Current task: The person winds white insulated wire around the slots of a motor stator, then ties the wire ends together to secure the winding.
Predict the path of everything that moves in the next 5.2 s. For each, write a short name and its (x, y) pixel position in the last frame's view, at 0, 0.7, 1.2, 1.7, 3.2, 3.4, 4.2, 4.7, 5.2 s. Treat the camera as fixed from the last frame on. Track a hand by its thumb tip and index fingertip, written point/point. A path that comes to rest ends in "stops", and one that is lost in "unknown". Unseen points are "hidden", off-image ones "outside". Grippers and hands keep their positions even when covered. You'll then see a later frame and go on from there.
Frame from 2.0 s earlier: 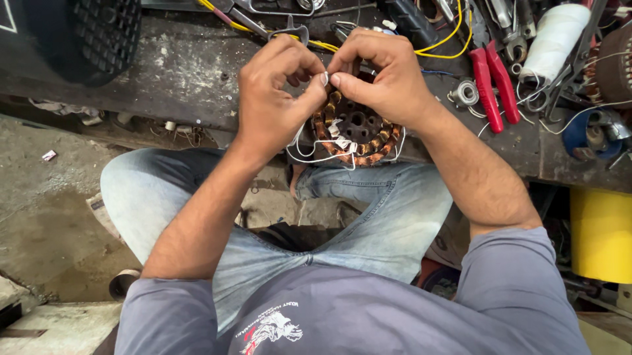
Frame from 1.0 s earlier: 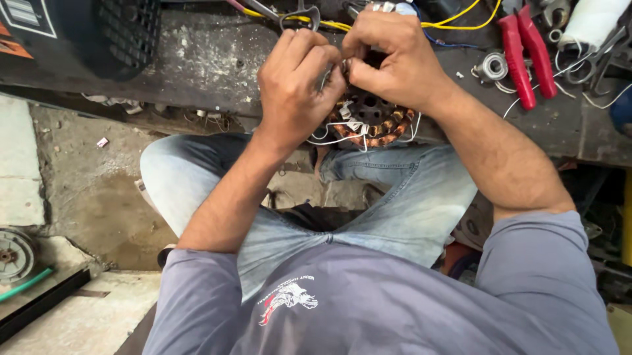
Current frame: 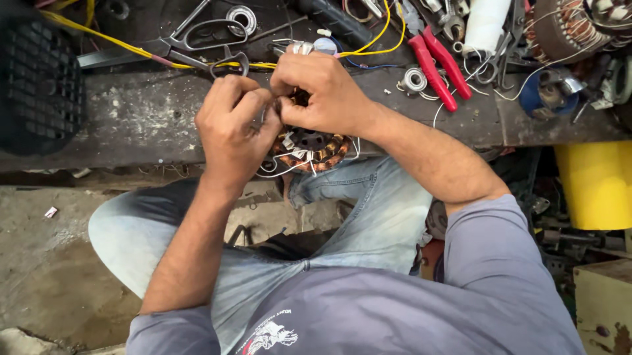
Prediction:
white insulated wire: (264, 114) (267, 103) (266, 103) (257, 114) (254, 122) (266, 106) (276, 112) (276, 112) (268, 111)
left hand: (273, 107)/(268, 100) (266, 102)/(259, 96) (261, 102)/(253, 96) (263, 103)/(256, 95) (262, 103)/(256, 97) (261, 102)/(253, 96) (266, 114)/(266, 105) (267, 113)/(260, 104) (263, 110)/(256, 101)
right hand: (284, 102)/(286, 92) (276, 97)/(274, 89) (274, 95)/(274, 88) (275, 98)/(272, 90) (278, 98)/(280, 90) (275, 97)/(275, 88) (283, 104)/(283, 100) (282, 103)/(286, 99) (276, 102)/(276, 92)

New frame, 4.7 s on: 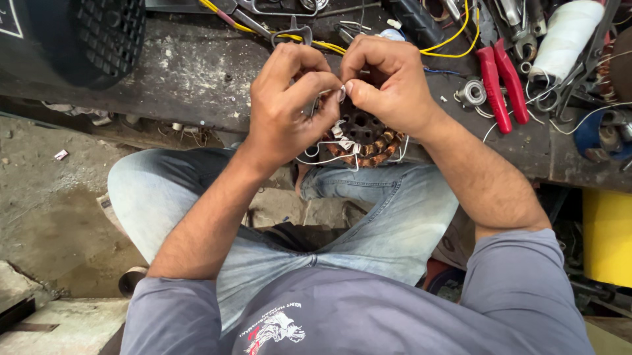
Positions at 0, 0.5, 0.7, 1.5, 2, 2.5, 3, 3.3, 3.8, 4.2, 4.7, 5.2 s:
white insulated wire: (342, 95) (333, 92) (334, 94) (336, 90) (342, 81) (335, 77) (334, 76) (331, 69) (331, 68) (323, 102) (333, 102) (335, 101)
left hand: (332, 94)/(331, 83) (328, 91)/(327, 79) (328, 89)/(328, 79) (340, 103)/(337, 91) (334, 86)/(330, 77) (331, 83)/(329, 75) (332, 84)/(325, 78) (328, 77)/(320, 72) (332, 73)/(325, 34) (334, 71)/(331, 61) (343, 82)/(333, 73) (335, 77)/(329, 80)
right hand: (348, 87)/(353, 83) (342, 84)/(347, 74) (341, 85)/(348, 78) (345, 90)/(350, 84) (350, 78)/(358, 72) (343, 76)/(348, 71) (343, 77)/(346, 72) (345, 75)/(351, 68) (336, 70)/(342, 62) (344, 63)/(344, 70) (348, 83)/(341, 84) (349, 91)/(349, 85)

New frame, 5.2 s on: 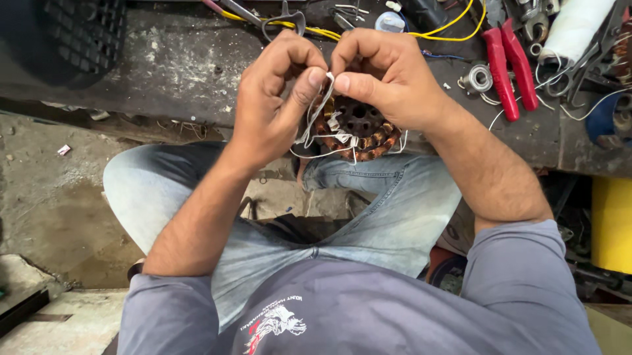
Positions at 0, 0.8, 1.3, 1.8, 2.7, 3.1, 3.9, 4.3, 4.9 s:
white insulated wire: (324, 97) (323, 104) (325, 105) (326, 102) (330, 76) (311, 142) stops
left hand: (322, 71)/(316, 74) (326, 78)/(321, 77) (330, 87)/(325, 83) (329, 82)/(324, 80) (324, 80)/(323, 71) (322, 85)/(328, 71) (319, 92)/(321, 79) stops
right hand: (338, 85)/(338, 78) (337, 85)/(349, 67) (339, 83)/(346, 75) (338, 80)/(347, 76) (340, 74)/(340, 68) (345, 77)/(348, 71) (342, 84)/(347, 76) (341, 84)/(344, 76) (341, 80)/(340, 72)

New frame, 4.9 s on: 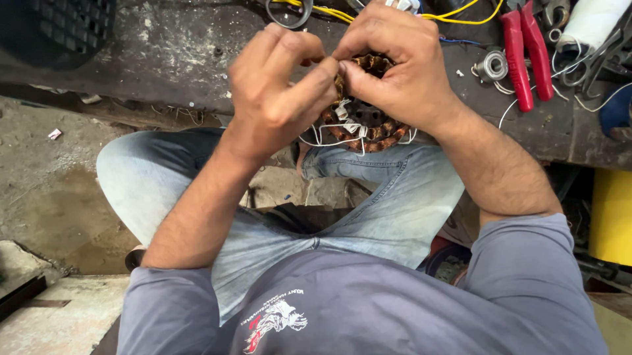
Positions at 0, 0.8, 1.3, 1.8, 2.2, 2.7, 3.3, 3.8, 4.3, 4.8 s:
left hand: (327, 76)/(331, 59) (326, 74)/(331, 60) (331, 68)/(328, 56) (320, 72)/(328, 53) (315, 69)/(322, 51) (320, 78)/(326, 52) (336, 88)/(334, 65) (323, 70)/(330, 62) stops
right hand: (349, 64)/(348, 55) (353, 66)/(356, 63) (348, 64)/(352, 56) (348, 64)/(353, 57) (348, 63)/(351, 57) (350, 66)/(354, 62) (352, 71)/(356, 67) (348, 70)/(355, 68) (350, 66)/(355, 61) (349, 68)/(354, 59)

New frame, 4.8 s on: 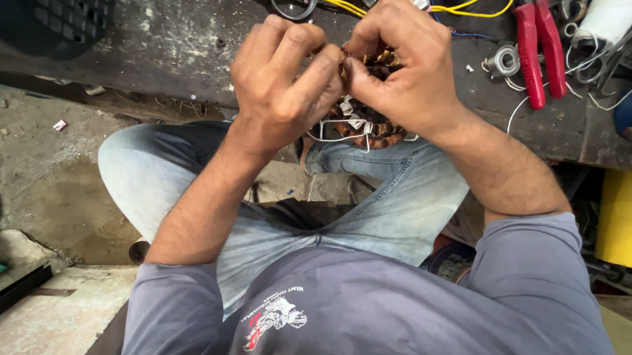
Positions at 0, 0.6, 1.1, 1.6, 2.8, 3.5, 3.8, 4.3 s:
left hand: (327, 66)/(333, 50) (332, 65)/(333, 49) (330, 59)/(326, 51) (322, 66)/(331, 48) (322, 76)/(325, 60) (319, 65)/(315, 56) (320, 64)/(317, 60) (334, 92)/(333, 65)
right hand: (354, 63)/(360, 54) (354, 58)/(358, 52) (351, 61)/(355, 51) (352, 61)/(358, 55) (339, 71)/(340, 66) (336, 68)/(341, 62) (336, 68)/(339, 58) (344, 71)/(344, 66)

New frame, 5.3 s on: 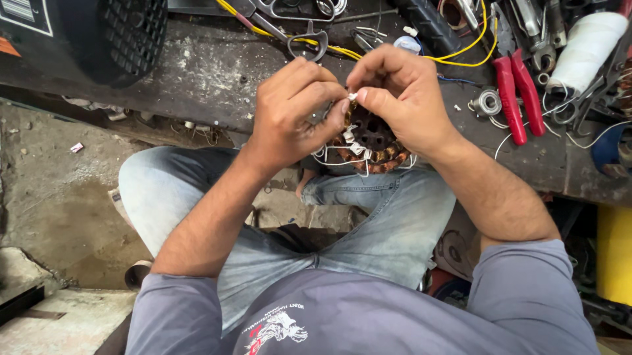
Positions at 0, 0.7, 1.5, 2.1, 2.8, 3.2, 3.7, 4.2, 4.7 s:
white insulated wire: (326, 148) (335, 118) (332, 120) (337, 114) (335, 113) (335, 110) (329, 113) (330, 117) (327, 126)
left hand: (344, 100)/(339, 95) (334, 90)/(328, 88) (343, 89)/(336, 89) (337, 85)/(329, 86) (337, 90)/(338, 80) (335, 85)/(331, 82) (343, 78)/(328, 87) (345, 78)/(333, 86) (343, 72)/(331, 79)
right hand: (360, 93)/(359, 83) (356, 94)/(352, 90) (346, 102)/(351, 75) (360, 86)/(363, 70) (360, 89)/(360, 86) (362, 83)/(360, 78) (348, 96)/(352, 81) (374, 79)/(379, 71) outside

